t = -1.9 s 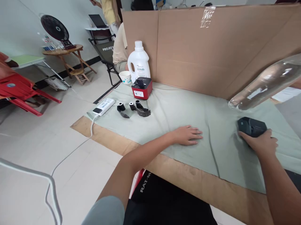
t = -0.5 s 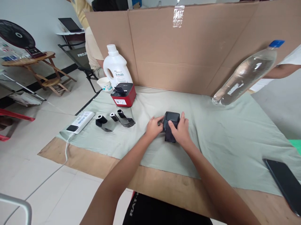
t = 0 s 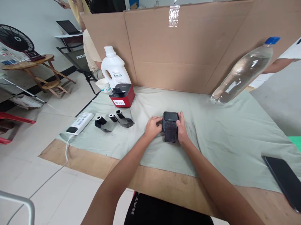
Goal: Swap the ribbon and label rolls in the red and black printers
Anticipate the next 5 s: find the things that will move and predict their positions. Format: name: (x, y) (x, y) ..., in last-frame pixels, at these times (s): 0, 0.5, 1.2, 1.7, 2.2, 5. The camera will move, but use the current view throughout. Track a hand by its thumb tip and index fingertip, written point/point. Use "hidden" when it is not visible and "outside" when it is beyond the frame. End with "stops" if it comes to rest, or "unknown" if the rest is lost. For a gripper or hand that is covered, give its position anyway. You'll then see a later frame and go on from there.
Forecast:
ribbon roll with glossy black tail: (113, 117) (113, 117) (113, 117) (113, 117) (113, 117) (163, 107)
white-core roll with long matte black tail: hidden hidden hidden (171, 127) (170, 124) (103, 136)
left hand: (159, 125)/(165, 119) (158, 129)/(164, 125) (157, 129)/(164, 126) (164, 126)/(165, 124) (165, 127)/(165, 124) (162, 123)/(163, 117)
right hand: (177, 120)/(181, 111) (176, 126)/(180, 114) (175, 126)/(180, 115) (183, 123)/(179, 118) (173, 125)/(173, 122) (167, 111)/(165, 108)

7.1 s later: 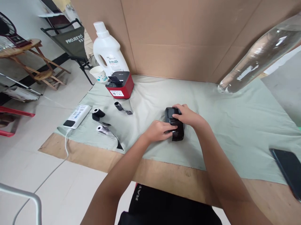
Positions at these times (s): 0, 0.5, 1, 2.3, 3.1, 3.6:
black portable printer: (174, 123) (176, 116) (242, 120) (246, 119) stops
red and black label printer: (120, 86) (120, 86) (120, 86) (125, 86) (181, 117) (183, 117)
left hand: (172, 132)/(176, 129) (173, 137)/(173, 138) (182, 146)/(187, 134) (114, 85)/(115, 84) (168, 123)/(167, 116) (170, 125)/(172, 118)
right hand: (174, 116)/(172, 109) (170, 119)/(179, 106) (235, 114)/(248, 106) (126, 95)/(136, 82) (181, 132)/(195, 114) (181, 133)/(198, 114)

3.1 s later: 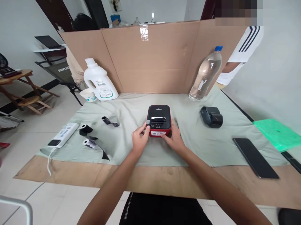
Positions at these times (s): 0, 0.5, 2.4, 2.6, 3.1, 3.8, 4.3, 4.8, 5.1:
red and black label printer: (159, 121) (159, 119) (150, 116) (147, 117) (148, 119) (143, 119) (150, 111) stops
white-core roll with long matte black tail: (89, 144) (89, 144) (89, 144) (89, 144) (91, 144) (160, 115) (147, 126) (142, 129) (142, 128)
white roll with short black tail: hidden hidden (104, 127) (104, 133) stops
left hand: (148, 127)/(147, 122) (148, 128)/(150, 122) (152, 127)/(154, 124) (149, 126)/(153, 123) (150, 126)/(153, 122) (140, 123)/(145, 122) (151, 133)/(146, 119) (146, 129)/(139, 122) (146, 130)/(139, 122)
right hand: (160, 134)/(170, 118) (161, 134)/(170, 116) (102, 125)/(101, 123) (100, 132)/(101, 131) (90, 145)/(86, 144) (159, 111)/(154, 109) (149, 124)/(143, 117) (145, 129)/(144, 127) (144, 129)/(143, 126)

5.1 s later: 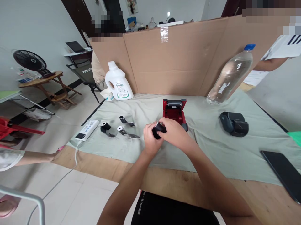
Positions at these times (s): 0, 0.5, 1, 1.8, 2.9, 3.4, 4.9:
red and black label printer: (175, 114) (175, 114) (171, 122) (170, 124) (175, 127) (174, 126) (120, 97)
white-core roll with long matte black tail: (159, 131) (176, 116) (172, 120) hidden hidden hidden hidden
left hand: (162, 132)/(156, 125) (166, 132)/(162, 124) (168, 140)/(176, 132) (174, 141)/(180, 138) (169, 134)/(167, 119) (170, 134)/(166, 119) (119, 103)/(118, 94)
right hand: (161, 132)/(160, 129) (179, 115)/(172, 111) (174, 120)/(171, 122) (182, 118)/(176, 112) (186, 125)/(181, 112) (188, 129)/(183, 119) (124, 106)/(129, 93)

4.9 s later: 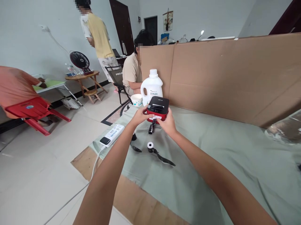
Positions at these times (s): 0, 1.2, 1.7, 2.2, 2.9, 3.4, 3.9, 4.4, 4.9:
black portable printer: outside outside outside (255, 162) (200, 145) (200, 151) stops
red and black label printer: (158, 109) (156, 113) stops
thin black ribbon roll: (151, 129) (151, 129) (156, 129) (144, 138) (143, 140) stops
left hand: (155, 115)/(154, 104) (151, 119)/(152, 112) (156, 130)/(154, 128) (145, 141)/(143, 137) (209, 150)/(207, 142) (203, 152)/(203, 145) (205, 155)/(204, 151) (206, 155)/(204, 149) (207, 155)/(205, 149)
right hand: (157, 118)/(166, 105) (156, 122)/(163, 110) (246, 152)/(259, 140) unknown

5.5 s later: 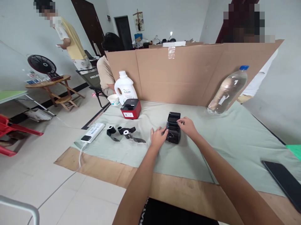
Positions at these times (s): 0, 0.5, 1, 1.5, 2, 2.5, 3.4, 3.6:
ribbon roll with glossy black tail: (173, 126) (173, 125) (126, 130) (125, 134) (130, 132) (167, 119) (174, 124) (174, 126)
right hand: (178, 122)/(176, 122) (175, 126)/(177, 124) (122, 133)/(121, 129) (122, 128)/(121, 126) (128, 130)/(130, 128) (169, 116)/(170, 116) (177, 122)/(175, 121) (175, 123)/(175, 122)

